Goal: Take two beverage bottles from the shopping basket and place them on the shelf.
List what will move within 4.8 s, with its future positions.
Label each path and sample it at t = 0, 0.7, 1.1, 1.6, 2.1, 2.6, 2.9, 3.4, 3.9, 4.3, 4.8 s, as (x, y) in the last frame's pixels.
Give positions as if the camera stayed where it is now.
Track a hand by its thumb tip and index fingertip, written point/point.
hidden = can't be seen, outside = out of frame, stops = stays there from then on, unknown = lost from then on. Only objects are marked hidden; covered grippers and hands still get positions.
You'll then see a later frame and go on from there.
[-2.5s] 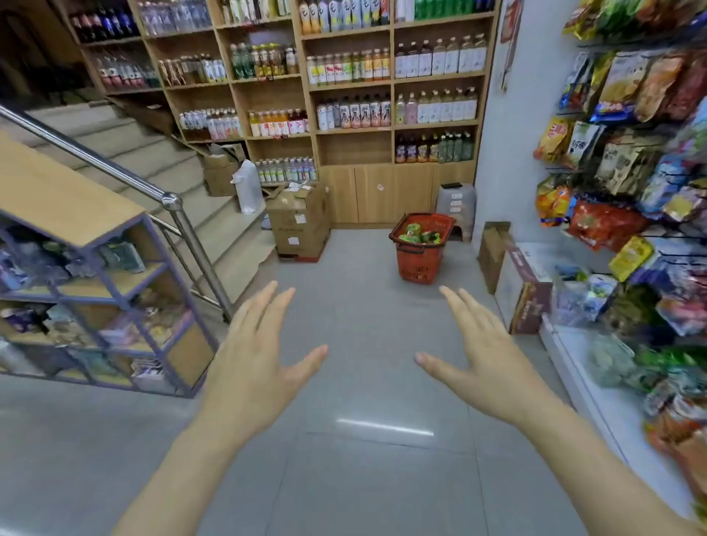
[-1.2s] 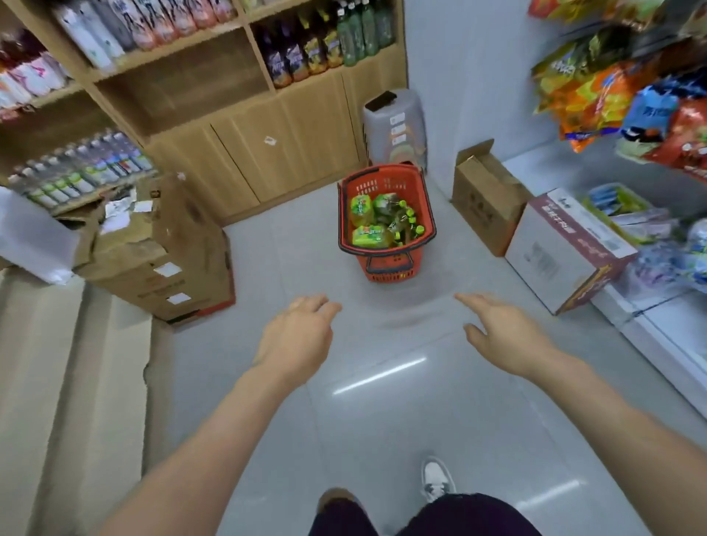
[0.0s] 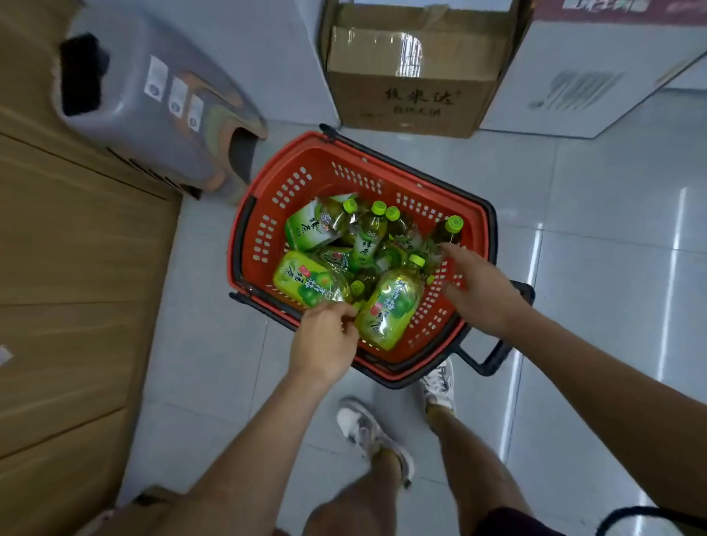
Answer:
large green tea bottle: (318, 222) (318, 222) (330, 216) (324, 205) (383, 281) (443, 327) (440, 330) (289, 221) outside outside outside
large green plum tea bottle: (392, 306) (392, 306) (392, 306) (392, 306) (395, 301) (397, 296) (385, 287) (219, 220) outside outside outside
left hand: (349, 321)/(357, 310) (300, 238)/(308, 208) (330, 240)/(327, 193) (333, 178)/(338, 186) (382, 273)/(384, 267) (392, 322)/(380, 284) (400, 303)/(390, 277) (188, 239)/(217, 199) outside outside outside
right hand: (445, 281)/(441, 239) (331, 262)/(348, 216) (319, 245)/(355, 218) (306, 216)/(349, 185) (357, 290)/(407, 265) (427, 329)/(455, 319) (428, 339)/(447, 322) (282, 246)/(318, 179) outside outside outside

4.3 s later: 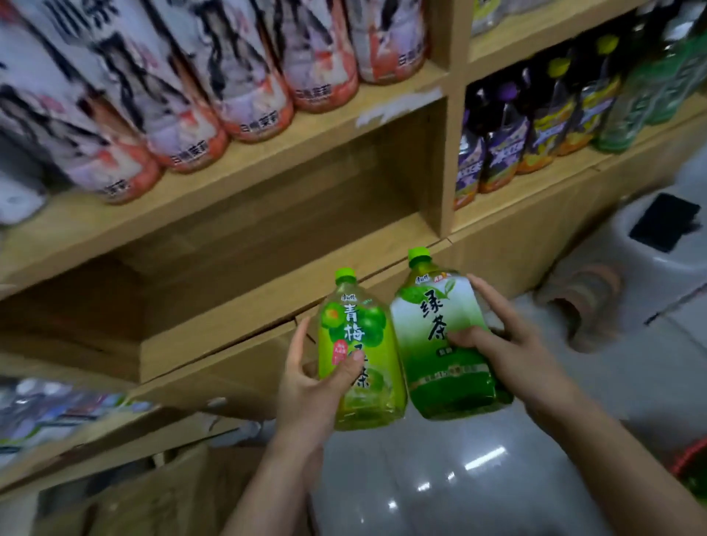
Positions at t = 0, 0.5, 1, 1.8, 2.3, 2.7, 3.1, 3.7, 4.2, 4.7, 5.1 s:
large green tea bottle: (444, 340) (344, 277) (316, 258) (322, 251) (301, 246) (168, 301) (141, 320) (136, 326) (135, 293) stops
large green plum tea bottle: (359, 356) (285, 295) (248, 299) (248, 299) (248, 299) (248, 299) (256, 297) (253, 290) (260, 290) (251, 277) (231, 250)
left hand: (366, 357)/(311, 311) (278, 282)/(243, 283) (293, 264)/(281, 247) (317, 280)/(302, 238) (313, 240)/(289, 228) (194, 289)/(135, 277) (162, 306)/(83, 310) (172, 323)/(130, 302) (162, 304)/(140, 267) (236, 275)/(243, 278) (239, 275)/(205, 250)
right hand: (449, 336)/(462, 274) (344, 270)/(351, 234) (324, 251)/(331, 218) (295, 252)/(336, 215) (313, 236)/(308, 220) (180, 299)/(174, 287) (202, 349)/(196, 307) (163, 325)/(130, 284) (215, 292)/(247, 253) (233, 278)/(239, 234) (244, 265)/(223, 212)

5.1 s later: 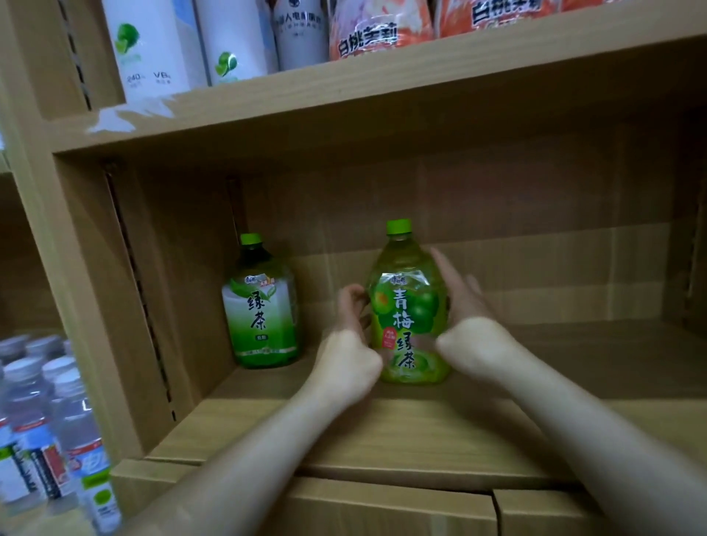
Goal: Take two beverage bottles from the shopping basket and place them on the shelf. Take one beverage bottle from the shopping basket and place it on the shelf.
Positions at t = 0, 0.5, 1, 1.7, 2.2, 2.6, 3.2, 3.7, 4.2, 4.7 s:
large green tea bottle: (261, 307) (261, 307) (258, 305) (271, 299) (275, 297) (272, 294) hidden hidden hidden hidden
large green plum tea bottle: (407, 312) (378, 290) stops
left hand: (397, 357)/(374, 290) (368, 318)/(347, 259) (272, 327)/(263, 273) (268, 372)/(255, 315) (278, 357)/(283, 310) (276, 333)/(295, 280) outside unknown
right hand: (415, 342)/(429, 246) (377, 311)/(394, 242) (337, 307)/(334, 259) (260, 313)/(293, 255) (285, 310)/(297, 278) (323, 309)/(309, 283) outside unknown

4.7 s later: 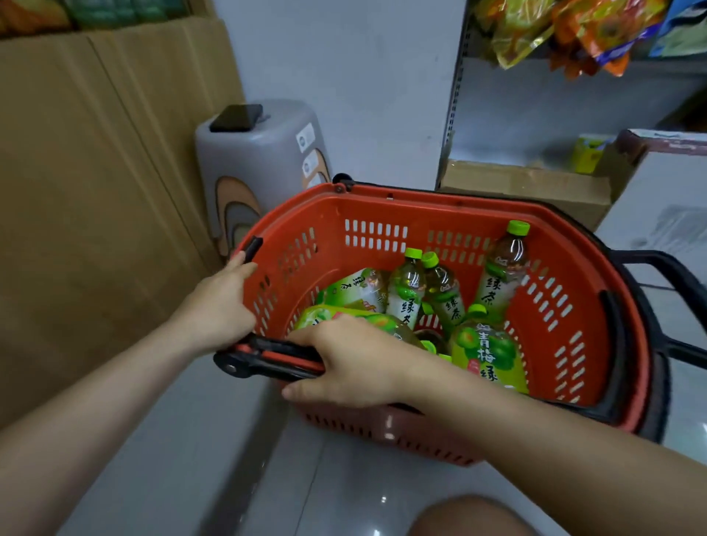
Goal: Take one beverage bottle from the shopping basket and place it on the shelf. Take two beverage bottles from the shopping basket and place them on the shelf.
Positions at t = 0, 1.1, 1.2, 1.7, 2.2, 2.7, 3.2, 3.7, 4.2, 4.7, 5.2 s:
red shopping basket: (442, 326) (242, 317) stops
large green plum tea bottle: (353, 324) (169, 361) (173, 340) (151, 265) hidden hidden hidden hidden hidden hidden hidden
small green tea bottle: (407, 291) (407, 291) (407, 291) (407, 291) (407, 291) (407, 291) (407, 291) (407, 291) (407, 291) (407, 291) (261, 324)
left hand: (250, 312)/(259, 264) (182, 398)/(188, 336) (184, 367)/(172, 309) (145, 237)/(186, 273) unknown
right hand: (274, 386)/(290, 360) (185, 359)/(175, 254) (193, 294)/(222, 201) (167, 238)/(164, 204) unknown

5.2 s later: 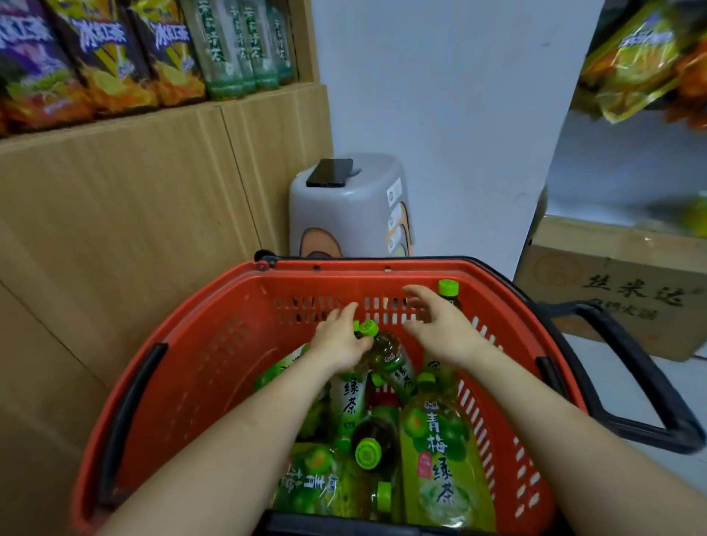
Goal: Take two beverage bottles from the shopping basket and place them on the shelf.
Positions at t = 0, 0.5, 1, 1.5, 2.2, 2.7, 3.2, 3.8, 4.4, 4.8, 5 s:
small green tea bottle: (350, 392) (378, 301) (439, 285) (424, 294) (190, 259) hidden hidden outside outside outside outside
small green tea bottle: (392, 362) (392, 362) (391, 362) (368, 292) (25, 226) hidden hidden hidden outside outside outside
left hand: (372, 337)/(355, 302) (355, 219)/(353, 209) (378, 339)/(358, 323) (352, 250)/(349, 245) (154, 285)/(99, 208) unknown
right hand: (402, 318)/(400, 281) (362, 328)/(366, 297) (437, 255)/(415, 282) (421, 268)/(394, 288) (182, 217)/(136, 257) unknown

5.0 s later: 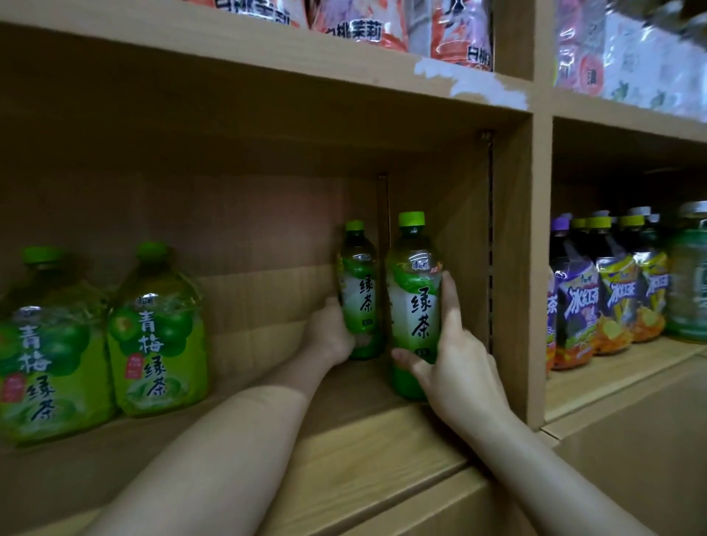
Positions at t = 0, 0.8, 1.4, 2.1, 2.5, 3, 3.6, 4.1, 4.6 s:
small green tea bottle: (418, 307) (401, 298) (394, 296) (397, 297) (401, 336) hidden hidden hidden hidden
small green tea bottle: (360, 291) (369, 275) (369, 275) (369, 275) (369, 275) hidden hidden hidden hidden
left hand: (375, 342)/(347, 309) (401, 322)/(389, 292) (396, 334)/(377, 308) (403, 330)/(389, 312) (559, 460)/(581, 458) outside outside outside outside
right hand: (392, 348)/(456, 267) (396, 332)/(415, 256) (401, 351)/(410, 291) (409, 350)/(410, 294) (598, 475)/(549, 459) outside outside outside outside

